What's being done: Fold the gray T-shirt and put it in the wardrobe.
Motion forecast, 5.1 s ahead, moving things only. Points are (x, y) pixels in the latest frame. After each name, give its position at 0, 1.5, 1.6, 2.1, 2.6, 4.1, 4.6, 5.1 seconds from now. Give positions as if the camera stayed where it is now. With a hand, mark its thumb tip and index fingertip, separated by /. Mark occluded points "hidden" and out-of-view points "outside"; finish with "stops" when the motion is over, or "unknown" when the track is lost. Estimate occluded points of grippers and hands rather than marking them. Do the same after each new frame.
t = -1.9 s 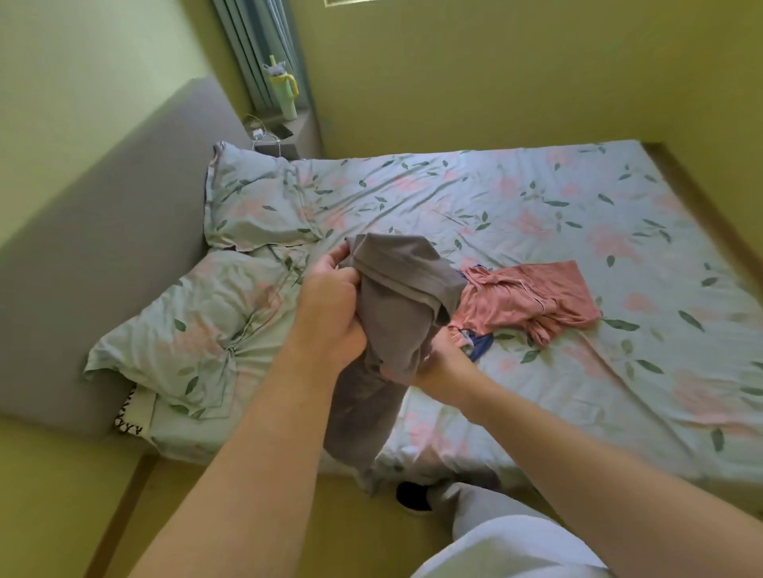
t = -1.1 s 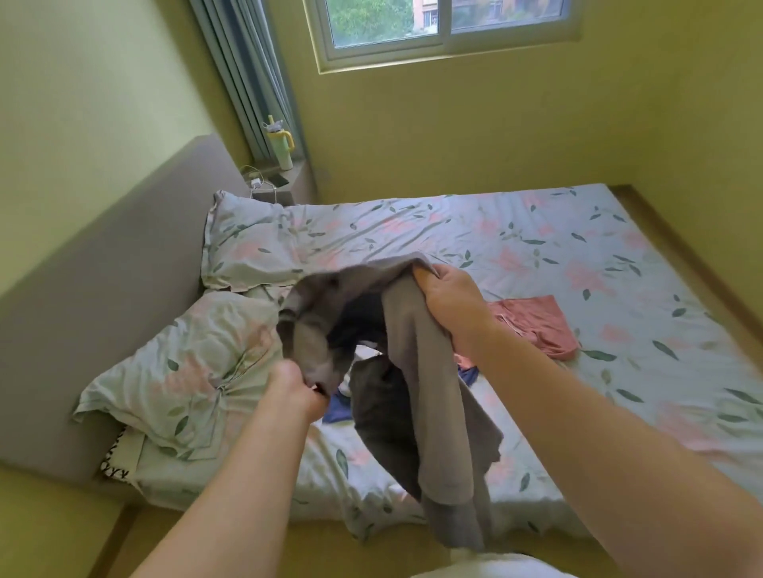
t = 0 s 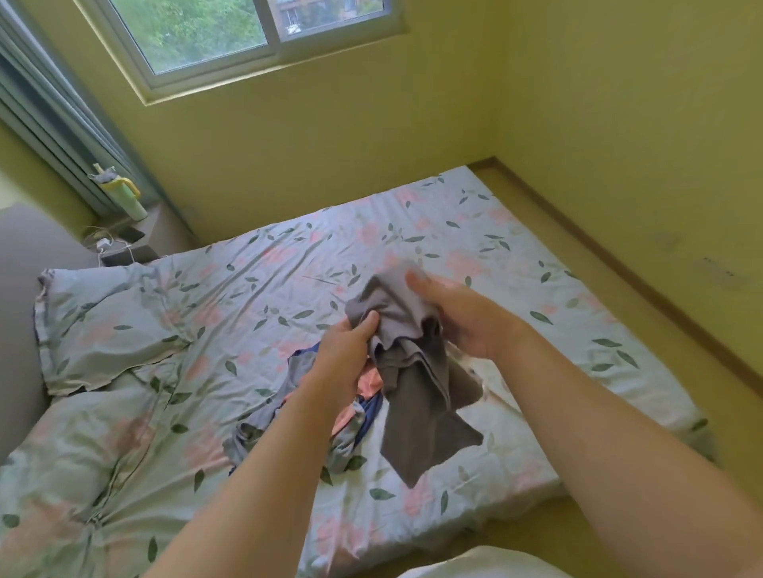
gray T-shirt: (415, 369) (475, 326) (480, 331) (504, 326) (536, 361) (565, 305) (557, 257) (533, 177)
left hand: (375, 315)/(382, 317) (376, 289)/(372, 288) (369, 278)/(361, 281) (330, 169)/(333, 171) (424, 259)/(425, 218) (485, 210)/(476, 208) (457, 178)/(462, 179) (439, 141)/(443, 139)
right hand: (399, 277)/(393, 285) (670, 140)/(636, 146) (725, 148)/(691, 147) outside outside/(734, 116) outside/(752, 231) (699, 170)/(687, 179) (691, 122)/(677, 122)

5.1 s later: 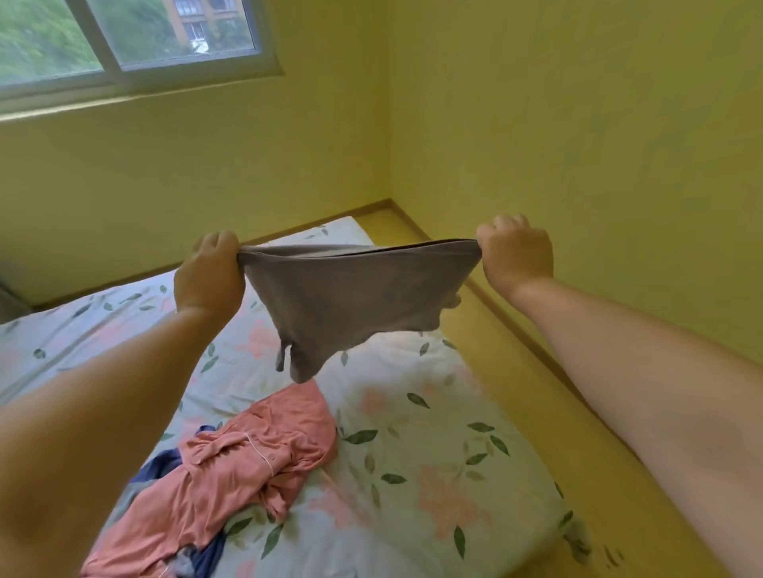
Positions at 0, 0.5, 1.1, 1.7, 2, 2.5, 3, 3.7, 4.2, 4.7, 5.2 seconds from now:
gray T-shirt: (358, 296) (370, 422) (374, 484) (377, 461) (387, 467) (386, 464) (392, 457) (400, 456) (381, 472) (377, 467) (372, 477)
left hand: (225, 258)/(227, 257) (266, 521)/(265, 532) outside (372, 499)/(374, 496) (422, 419)/(419, 407) (445, 359)/(443, 353) (463, 350)/(467, 351) (436, 356)/(435, 349) (374, 405)/(372, 399) (347, 392)/(340, 391) (304, 378)/(290, 393)
right hand: (508, 250)/(495, 250) (479, 477)/(474, 487) outside (439, 487)/(437, 493) (464, 400)/(474, 408) (470, 391)/(473, 398) (481, 399)/(479, 399) (453, 405)/(451, 407) (420, 451)/(423, 446) (394, 438)/(390, 436) (338, 449)/(330, 410)

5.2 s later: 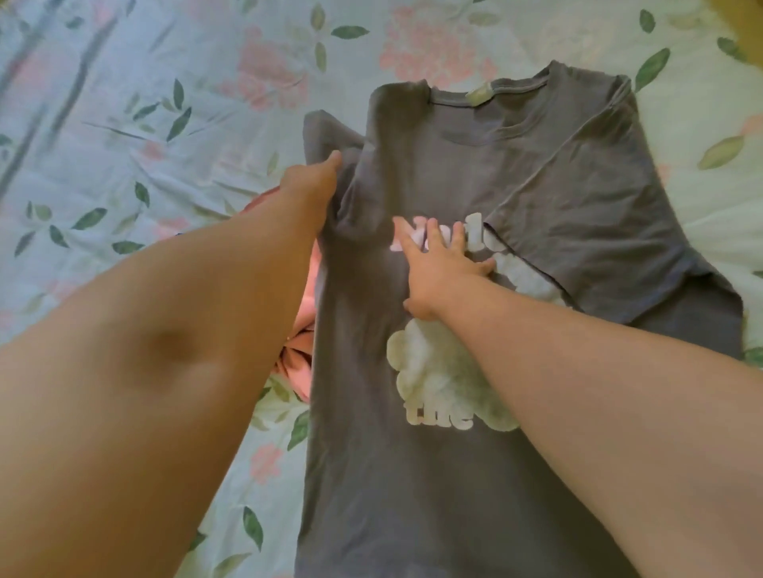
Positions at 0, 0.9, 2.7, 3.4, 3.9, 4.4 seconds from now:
gray T-shirt: (477, 340) (472, 326) (502, 353) (489, 336) (481, 313) (485, 309)
left hand: (338, 143)/(317, 180) (307, 196)/(303, 197) (405, 297)/(411, 241) unknown
right hand: (415, 297)/(398, 219) (405, 307)/(400, 231) (471, 310)/(467, 286) (597, 108)/(622, 113) (660, 69)/(650, 61) (623, 71)/(627, 87)

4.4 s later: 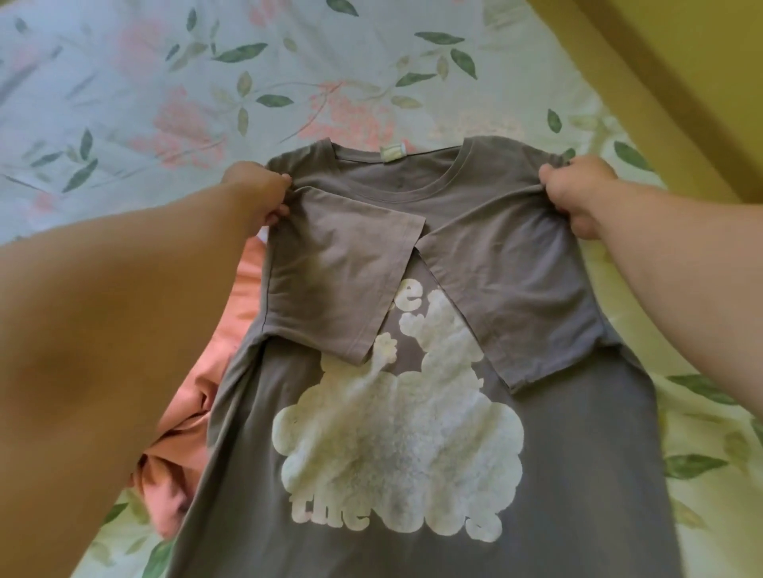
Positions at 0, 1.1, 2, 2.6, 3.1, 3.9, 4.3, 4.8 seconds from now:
gray T-shirt: (411, 393) (417, 566) outside outside (662, 561) (484, 574) (473, 576) (472, 563)
left hand: (285, 178)/(284, 190) outside outside (636, 443)/(604, 425) outside (304, 450)/(311, 421) (347, 488)/(333, 442) (330, 458)/(328, 420)
right hand: (535, 162)/(544, 175) outside outside outside outside outside outside outside

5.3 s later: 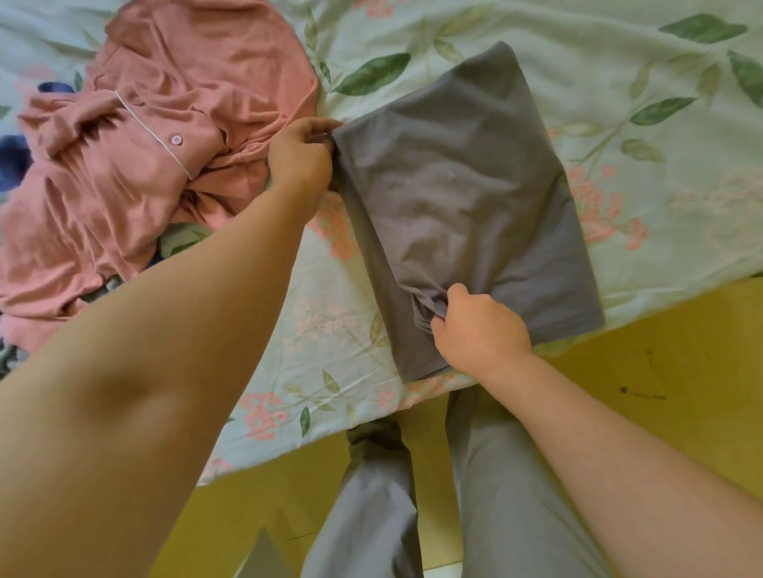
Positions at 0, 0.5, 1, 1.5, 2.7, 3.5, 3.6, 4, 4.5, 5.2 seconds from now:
gray T-shirt: (467, 212) (468, 215) (464, 216) (466, 218) (466, 220) (472, 219) (469, 222) (454, 216) (450, 224) (455, 226)
left hand: (322, 157)/(339, 134) (322, 145)/(324, 137) (325, 140)/(328, 144) (331, 130)/(341, 157) (350, 127)/(360, 128) (360, 153)/(349, 152) (346, 129)/(344, 126) (350, 131)/(335, 113) (351, 124)/(341, 129) (342, 116)/(328, 136)
right hand: (436, 308)/(456, 310) (461, 301)/(474, 317) (488, 301)/(493, 319) (485, 298)/(477, 309) (477, 291)/(468, 289) (448, 327)/(476, 333) (429, 348)/(442, 340) (419, 384)/(417, 352) (463, 35)/(468, 55) (500, 59)/(494, 77)

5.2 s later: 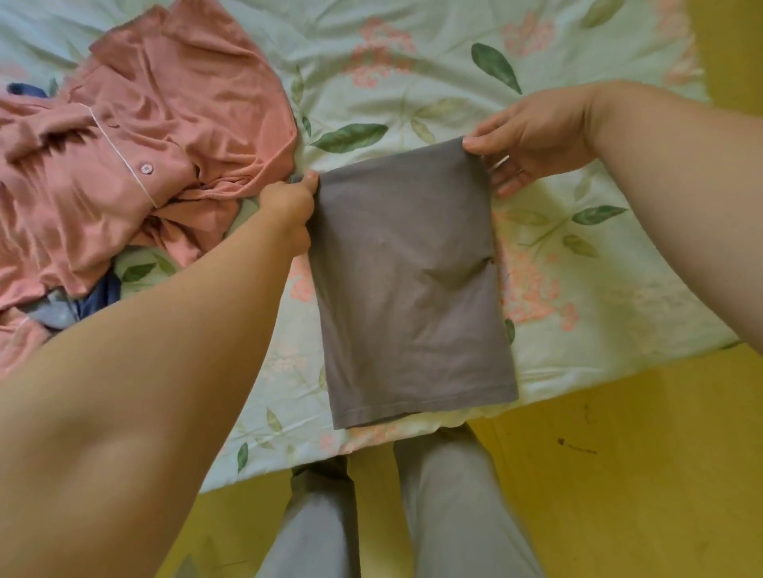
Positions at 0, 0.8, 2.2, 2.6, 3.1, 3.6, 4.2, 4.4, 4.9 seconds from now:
gray T-shirt: (411, 286) (409, 281) (444, 367) (432, 309) (410, 309) (403, 303) (406, 308) (408, 301) (409, 302)
left hand: (317, 168)/(304, 181) (490, 246)/(491, 193) (502, 372)/(513, 328) (377, 253)/(411, 303) (345, 328)/(344, 314) (335, 320)/(300, 335) (397, 389)/(374, 385) (376, 370)/(359, 390) (369, 370)/(359, 391)
right hand: (463, 152)/(458, 164) (464, 353)/(475, 361) (511, 454)/(501, 443) (385, 293)/(421, 276) (459, 245)/(479, 235) (437, 221)/(472, 218) (478, 257)/(507, 303) (477, 256)/(501, 287) (472, 255)/(503, 279)

